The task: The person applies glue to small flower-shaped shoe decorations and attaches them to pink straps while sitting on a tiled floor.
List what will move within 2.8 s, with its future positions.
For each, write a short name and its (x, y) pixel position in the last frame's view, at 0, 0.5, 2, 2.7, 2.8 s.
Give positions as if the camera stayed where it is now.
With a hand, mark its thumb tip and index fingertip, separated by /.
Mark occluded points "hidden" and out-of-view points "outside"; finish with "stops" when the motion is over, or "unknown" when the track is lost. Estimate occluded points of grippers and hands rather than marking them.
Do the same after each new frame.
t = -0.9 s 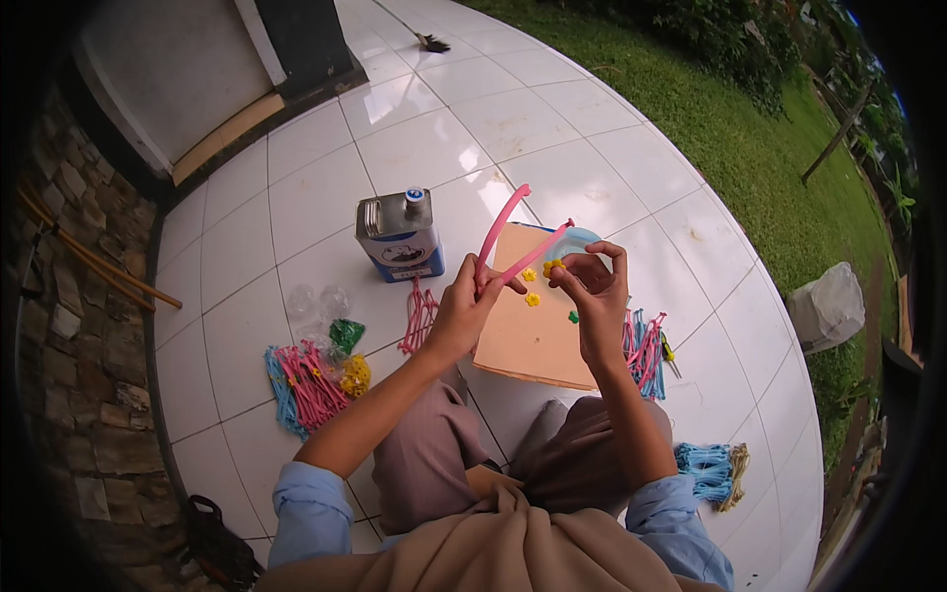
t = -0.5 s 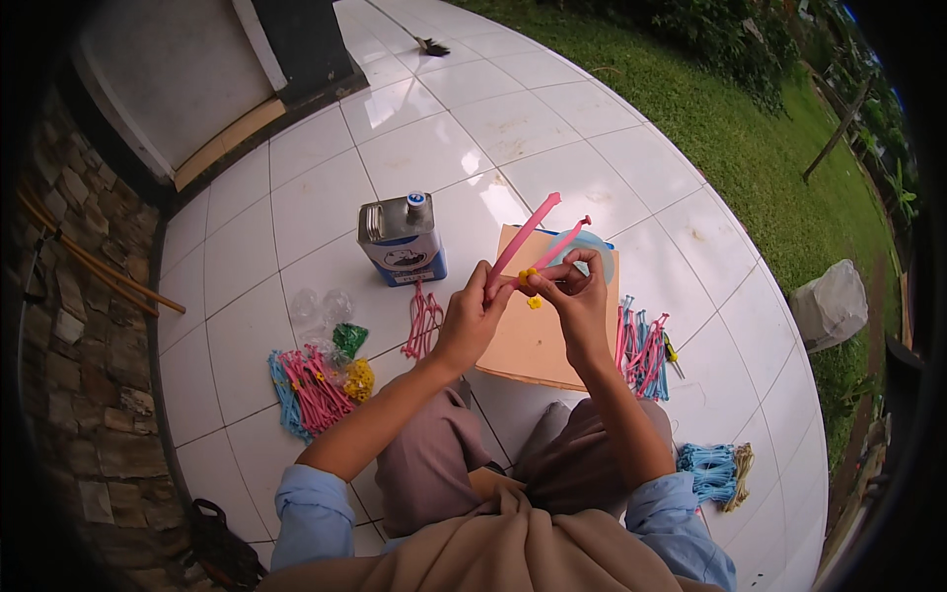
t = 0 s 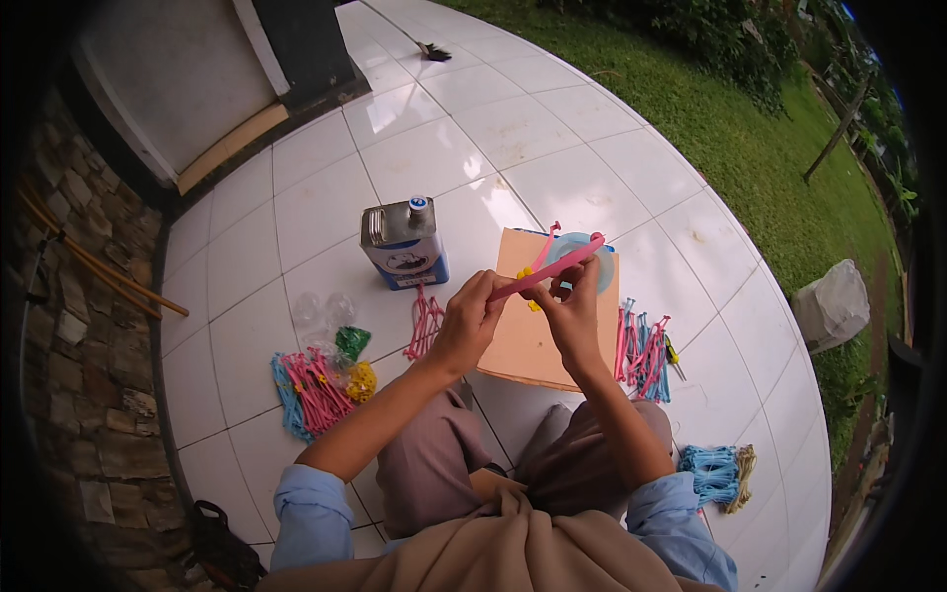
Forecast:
pink sandal strap: (515, 284) (514, 274) (471, 290) (402, 333) (389, 328)
yellow flower decoration: (524, 277) (528, 274) (478, 298) hidden hidden
left hand: (508, 294)/(501, 291) (523, 281)/(508, 289) (449, 271)/(480, 289) (404, 338)/(382, 317) (388, 339)/(365, 313)
right hand: (527, 278)/(563, 261) (531, 273)/(574, 247) (532, 276)/(554, 231) (394, 366)/(377, 303) (383, 366)/(366, 305)

